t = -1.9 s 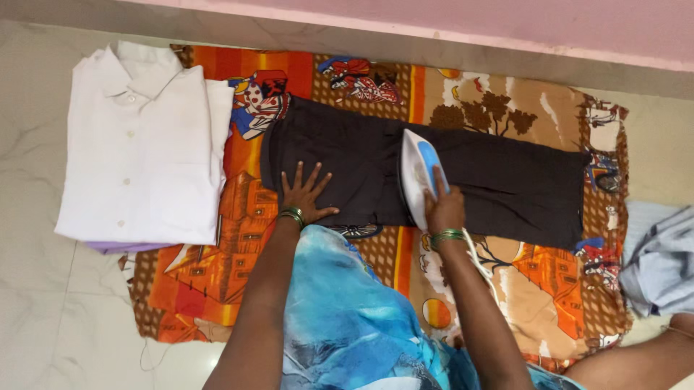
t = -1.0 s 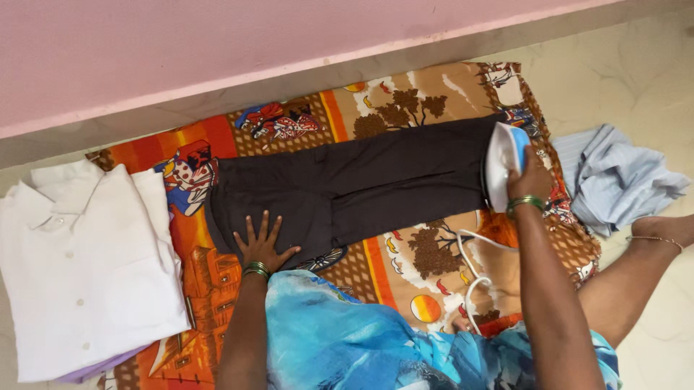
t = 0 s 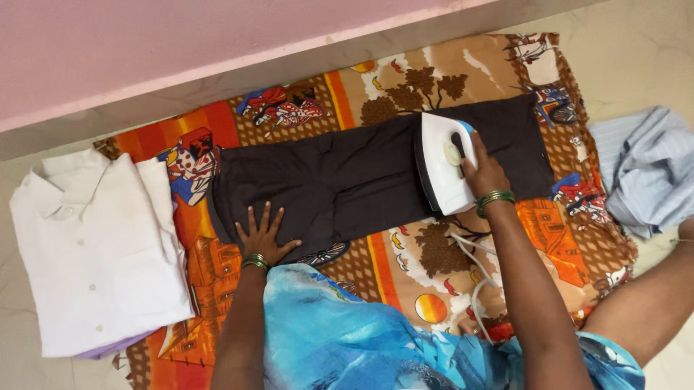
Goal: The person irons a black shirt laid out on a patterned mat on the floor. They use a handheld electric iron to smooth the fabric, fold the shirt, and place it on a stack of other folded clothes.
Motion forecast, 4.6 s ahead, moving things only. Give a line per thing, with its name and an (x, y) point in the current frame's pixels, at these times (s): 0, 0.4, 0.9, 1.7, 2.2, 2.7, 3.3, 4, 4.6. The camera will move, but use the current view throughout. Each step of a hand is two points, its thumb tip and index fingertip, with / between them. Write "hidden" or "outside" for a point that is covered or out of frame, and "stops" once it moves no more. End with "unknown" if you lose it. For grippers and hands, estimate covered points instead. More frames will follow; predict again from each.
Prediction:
white and blue electric iron: (448, 163) (417, 178) (547, 159) (293, 222) (264, 187) (281, 188) (293, 208) stops
left hand: (300, 244)/(281, 209) (299, 245)/(279, 210) (298, 246)/(279, 210) (287, 253)/(290, 234) (289, 250)/(290, 233) (289, 253)/(289, 233) (281, 266)/(267, 249) (267, 250)/(249, 233) (292, 252)/(278, 233)
right hand: (461, 164)/(473, 132) (424, 185)/(422, 157) (555, 156)/(580, 132) (304, 229)/(293, 200) (271, 192)/(258, 167) (281, 194)/(274, 166) (300, 213)/(287, 186) stops

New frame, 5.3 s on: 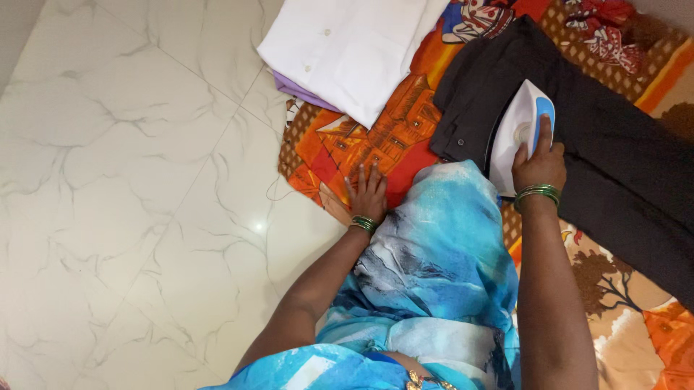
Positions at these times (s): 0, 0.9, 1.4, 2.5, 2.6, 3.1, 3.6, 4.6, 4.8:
white and blue electric iron: (523, 138) (530, 143) (527, 146) (503, 144) (507, 141) (516, 96) (486, 109) (484, 120) (482, 111)
left hand: (383, 193)/(385, 175) (372, 216)/(384, 204) (342, 203)/(351, 190) (426, 167)/(424, 137) (448, 166)/(458, 138) (440, 170)/(455, 156) (440, 170)/(451, 155) stops
right hand: (523, 147)/(549, 115) (529, 152)/(555, 121) (526, 154)/(552, 123) (497, 154)/(521, 122) (500, 152)/(523, 120) (510, 105)/(542, 70) (487, 122)/(498, 82) (483, 135)/(495, 96) (481, 129)/(504, 84)

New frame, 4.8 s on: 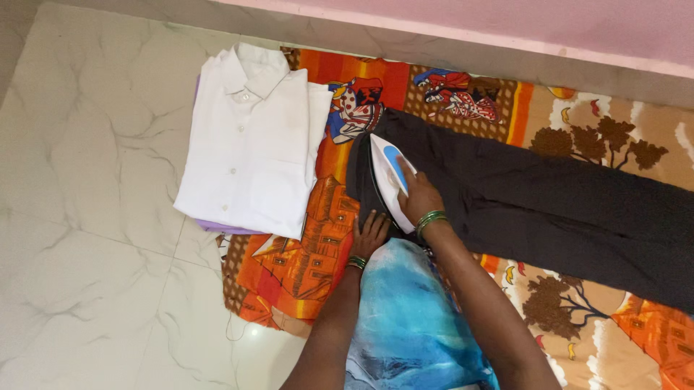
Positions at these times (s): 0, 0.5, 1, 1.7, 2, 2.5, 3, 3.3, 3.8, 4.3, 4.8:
white and blue electric iron: (395, 181) (383, 188) (386, 195) (390, 173) (407, 192) (421, 190) (417, 167) (412, 162) (562, 218) (561, 215) outside
left hand: (385, 229)/(389, 216) (379, 220)/(355, 199) (378, 218)/(358, 196) (376, 219)/(358, 199) (374, 219)/(356, 200) (373, 221)/(364, 198) stops
right hand: (401, 195)/(402, 155) (392, 195)/(385, 156) (395, 205)/(372, 174) (400, 181)/(387, 142) (418, 200)/(413, 161) (433, 200)/(440, 159) (424, 175)/(433, 136) (414, 166)/(425, 130) (570, 226)/(613, 200) (568, 224)/(608, 197) outside

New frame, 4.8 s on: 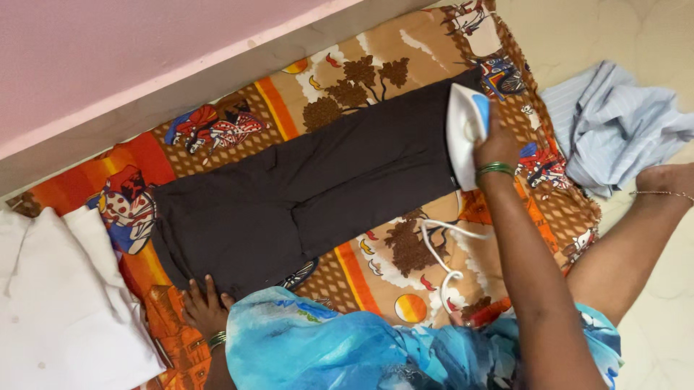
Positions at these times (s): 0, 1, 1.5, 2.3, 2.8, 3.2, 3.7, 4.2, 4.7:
white and blue electric iron: (468, 133) (362, 170) (383, 147) (491, 108) (236, 259) (206, 224) (269, 263) (282, 206) (303, 188)
left hand: (222, 288)/(206, 271) (215, 278)/(200, 263) (216, 280)/(203, 263) (225, 277)/(203, 263) (230, 278)/(207, 262) stops
right hand: (480, 137)/(496, 101) (378, 176)/(384, 139) (401, 151)/(398, 112) (499, 133)/(528, 105) (250, 259)/(233, 227) (213, 226)/(192, 200) (281, 261)/(267, 231) (289, 204)/(280, 173) (307, 183)/(301, 152)

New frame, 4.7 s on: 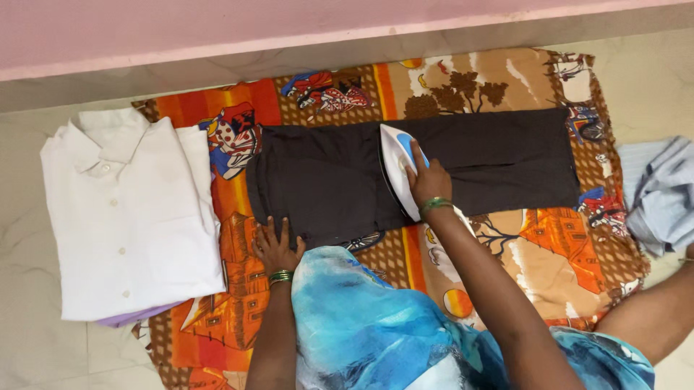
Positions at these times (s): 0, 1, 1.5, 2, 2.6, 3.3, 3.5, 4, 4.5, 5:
white and blue electric iron: (403, 170) (447, 162) (460, 161) (473, 165) (500, 172) (506, 171) (508, 179) (520, 177) (528, 180) (552, 167)
left hand: (297, 237)/(285, 218) (299, 236)/(287, 218) (293, 234)/(281, 216) (292, 233)/(281, 216) (302, 233)/(291, 215) (294, 224)/(283, 207) (295, 223)/(283, 204) (294, 223)/(282, 204) (293, 224)/(279, 205) (289, 225)/(276, 205)
right hand: (408, 167)/(415, 139) (453, 159)/(468, 133) (464, 157)/(483, 131) (477, 160)/(494, 137) (506, 164)/(527, 144) (511, 166)/(535, 146) (515, 173)/(540, 153) (525, 175)/(553, 157) (534, 176)/(562, 157) (561, 160)/(591, 146)

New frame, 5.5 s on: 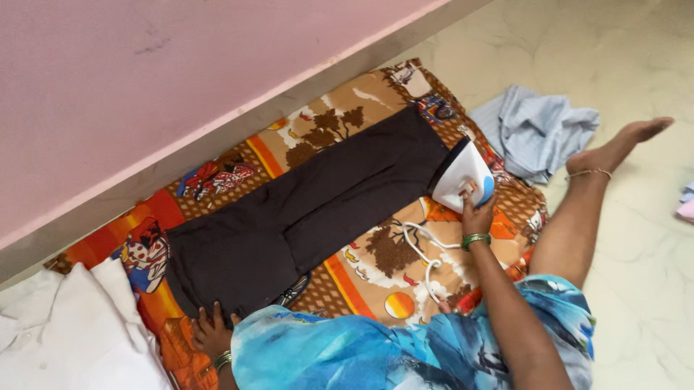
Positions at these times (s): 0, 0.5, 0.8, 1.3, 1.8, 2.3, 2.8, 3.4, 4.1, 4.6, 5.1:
white and blue electric iron: (464, 180) (525, 207) (512, 211) (492, 216) (479, 213) (495, 209) (501, 213) stops
black trousers: (312, 211) (312, 211) (312, 211) (312, 211) (309, 203) (320, 200) (355, 184) stops
left hand: (233, 303)/(212, 290) (248, 304)/(226, 291) (238, 302)/(216, 302) (215, 275)/(179, 304) (200, 277)/(174, 315) (211, 257)/(195, 257) (372, 222)/(349, 201) (350, 249)/(316, 223) (352, 252)/(320, 224) (351, 247)/(327, 216) (346, 246)/(332, 218)
right hand: (466, 193)/(491, 185) (517, 215)/(535, 211) (504, 217)/(522, 210) (488, 218)/(514, 209) (485, 218)/(511, 209) (487, 220)/(515, 217) (493, 221)/(511, 217) (493, 218)/(505, 211) (490, 218)/(508, 212) (492, 220)/(504, 213) (494, 219)/(510, 211)

